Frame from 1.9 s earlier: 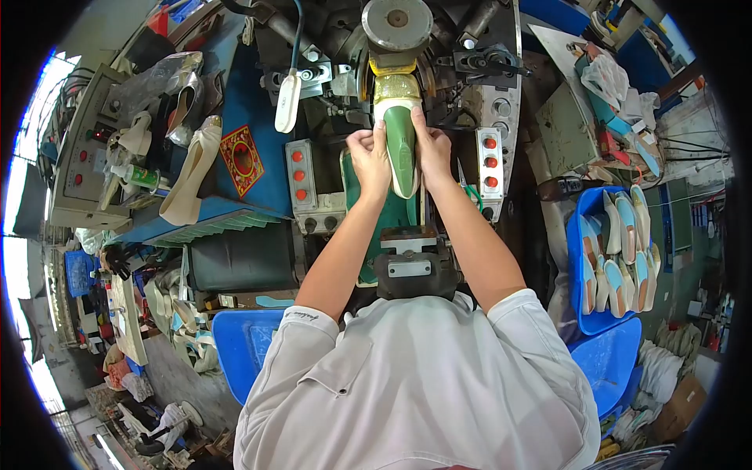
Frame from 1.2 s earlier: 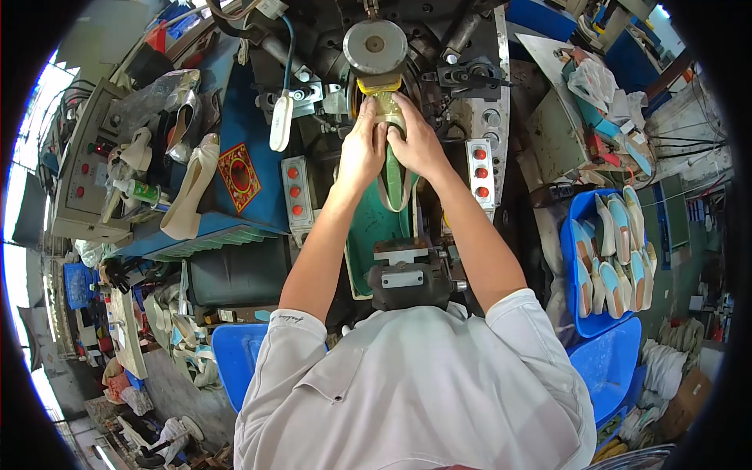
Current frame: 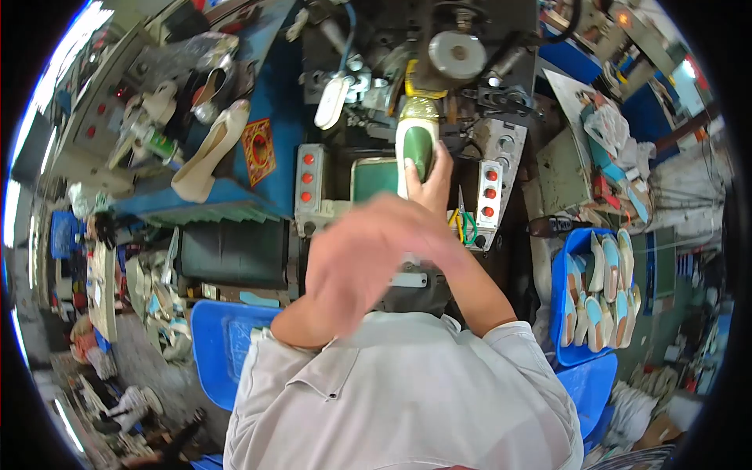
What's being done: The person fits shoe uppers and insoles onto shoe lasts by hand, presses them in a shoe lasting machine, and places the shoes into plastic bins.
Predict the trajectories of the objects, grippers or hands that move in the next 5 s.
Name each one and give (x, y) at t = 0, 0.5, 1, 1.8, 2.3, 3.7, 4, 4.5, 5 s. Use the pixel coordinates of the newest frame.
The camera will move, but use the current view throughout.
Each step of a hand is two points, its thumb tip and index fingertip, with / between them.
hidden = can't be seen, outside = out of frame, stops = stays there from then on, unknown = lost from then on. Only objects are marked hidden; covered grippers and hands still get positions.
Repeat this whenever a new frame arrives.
cream shoe with gold toe on green last: (417, 143) (414, 153) (416, 151) (420, 162) (418, 165) (416, 168) (415, 168) (425, 199) (458, 274)
left hand: (356, 281)/(416, 249) outside outside unknown
right hand: (408, 163)/(438, 143) (408, 167)/(443, 151) (402, 168)/(450, 155) (395, 182)/(399, 166) (396, 183)/(399, 176) (430, 151)/(410, 157) (430, 151)/(412, 155) (434, 189)/(423, 197) (480, 265)/(484, 242)

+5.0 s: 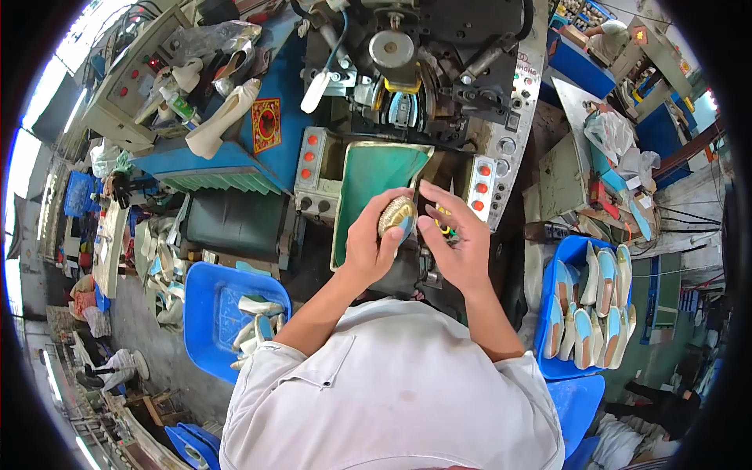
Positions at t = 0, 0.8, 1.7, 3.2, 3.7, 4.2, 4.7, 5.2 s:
cream shoe with gold toe on green last: (397, 219) (370, 294) (244, 307) hidden (257, 277) stops
cream shoe with gold toe on green last: hidden hidden hidden (595, 279) (410, 273) (366, 271) (378, 251) (376, 248)
left hand: (400, 224)/(397, 192) (400, 272)/(397, 251) (276, 304)/(277, 300) (357, 222)/(361, 217) (390, 270)/(398, 252) (344, 268)/(335, 261) (355, 251)/(343, 236) (355, 247)/(364, 220)
right hand: (422, 215)/(428, 193) (401, 278)/(370, 242) (316, 293)/(314, 281) (605, 299)/(609, 294) (434, 262)/(442, 251) (394, 288)/(388, 268) (403, 256)/(416, 261) (394, 252)/(387, 221)

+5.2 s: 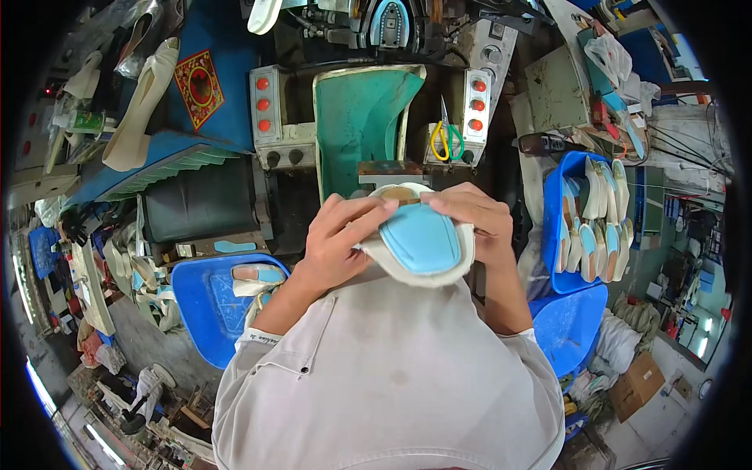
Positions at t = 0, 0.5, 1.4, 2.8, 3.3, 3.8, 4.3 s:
cream shoe with gold toe on green last: (416, 235) (389, 96) (390, 60) (388, 51) (395, 67) (393, 66) (386, 59)
left hand: (380, 231)/(395, 204) (377, 65)/(376, 63) (376, 20)/(382, 31) (371, 41)/(351, 34) (374, 28)/outside (369, 28)/outside (360, 60)/(363, 66)
right hand: (435, 232)/(428, 201) (418, 62)/(402, 62) (419, 15)/(401, 31) (411, 37)/(426, 57) (395, 36)/outside (389, 39)/(412, 1) (384, 50)/(413, 19)

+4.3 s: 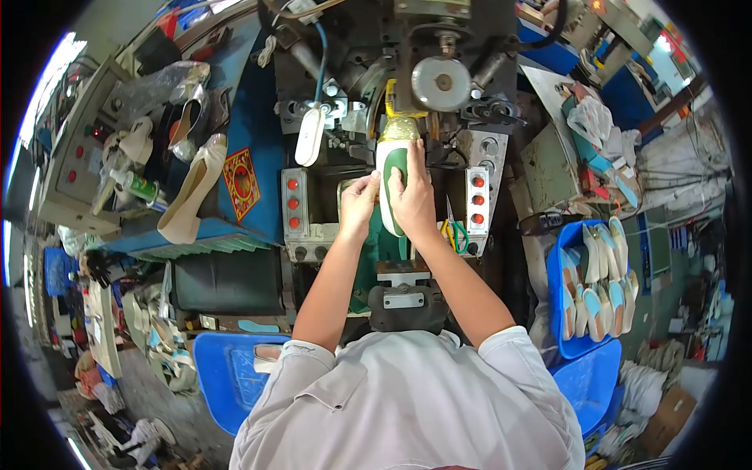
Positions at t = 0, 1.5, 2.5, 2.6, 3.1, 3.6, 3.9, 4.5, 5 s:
cream shoe with gold toe on green last: (397, 174) (380, 176) (392, 188) (395, 190) (415, 191) (412, 190) (404, 198) (402, 192) (415, 235)
left hand: (376, 174)/(379, 177) (326, 179)/(314, 170) (339, 297)/(310, 286) (340, 301)/(310, 290) (359, 322)/(329, 314) (358, 321)/(326, 314) (339, 322)/(308, 317) (329, 310)/(310, 298) (384, 244)/(361, 213)
right hand: (394, 170)/(416, 140) (393, 174)/(413, 148) (383, 203)/(385, 194) (384, 204)/(386, 200) (386, 202)/(387, 196) (385, 207)/(385, 198) (405, 174)/(387, 181) (417, 167)/(391, 174) (420, 225)/(416, 228)

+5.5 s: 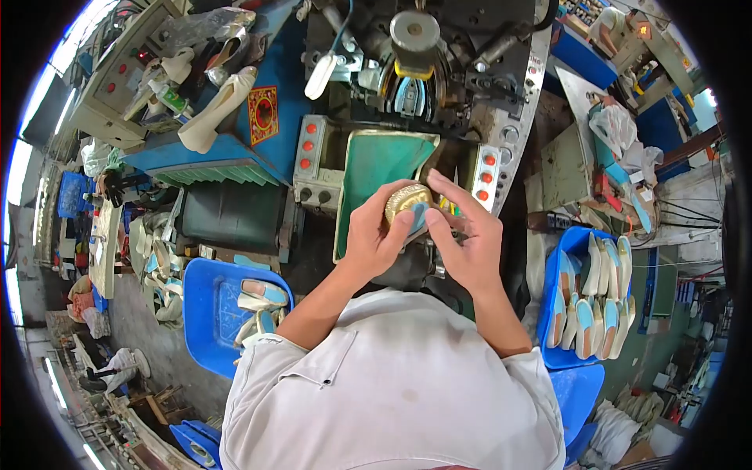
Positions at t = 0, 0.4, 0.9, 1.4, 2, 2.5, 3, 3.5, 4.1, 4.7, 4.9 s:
cream shoe with gold toe on green last: (409, 209) (429, 239) (411, 262) (364, 298) (263, 289) stops
cream shoe with gold toe on green last: (584, 328) (584, 328) (584, 328) (584, 328) (584, 328) (584, 328) (586, 324) (558, 276) (386, 280) (381, 268) (389, 213)
left hand: (412, 209)/(411, 184) (441, 239)/(429, 213) (424, 279)/(410, 244) (378, 311)/(369, 278) (272, 302)/(272, 301) (272, 252)/(264, 259) (337, 233)/(329, 235) (465, 267)/(480, 233) (360, 285)/(362, 265) (353, 264)/(357, 235) (374, 216)/(373, 173)
right hand: (433, 206)/(436, 182) (448, 238)/(440, 212) (418, 276)/(384, 234) (374, 298)/(343, 268) (318, 291)/(313, 272) (529, 299)/(536, 292) (580, 334)/(583, 332) (568, 302)/(571, 300) (410, 283)/(405, 270) (402, 267)/(404, 245) (401, 223)/(405, 200)

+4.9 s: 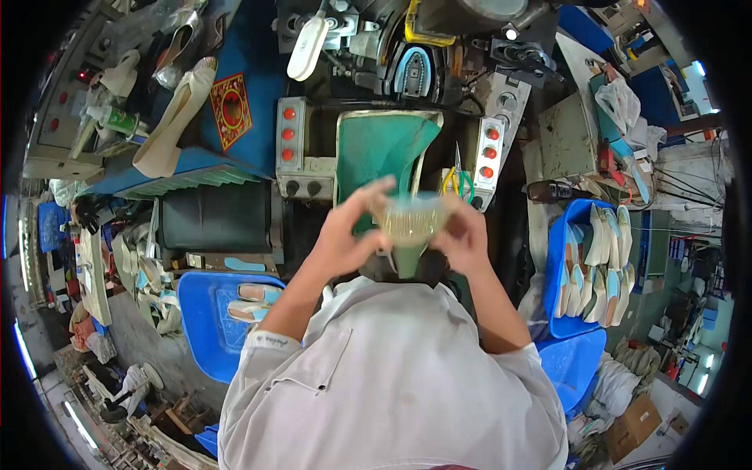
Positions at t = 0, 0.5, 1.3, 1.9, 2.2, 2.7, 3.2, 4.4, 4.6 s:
cream shoe with gold toe on green last: (410, 229) (412, 112) (412, 109) (413, 108) (414, 116) (414, 118) (415, 98) (413, 100) (411, 103)
left hand: (393, 236)/(387, 184) (395, 85)/(392, 90) (394, 86)/(392, 95) (415, 79)/(413, 50) (414, 79)/(413, 50) (413, 79)/(408, 52) (414, 125)/(405, 88) (379, 156)/(374, 124) (340, 209)/(333, 187)
right hand: (427, 243)/(426, 211) (441, 87)/(427, 98) (438, 87)/(421, 107) (432, 92)/(429, 113) (424, 84)/(434, 56) (424, 83)/(440, 53) (420, 131)/(439, 101) (391, 136)/(446, 106) (384, 142)/(426, 117)

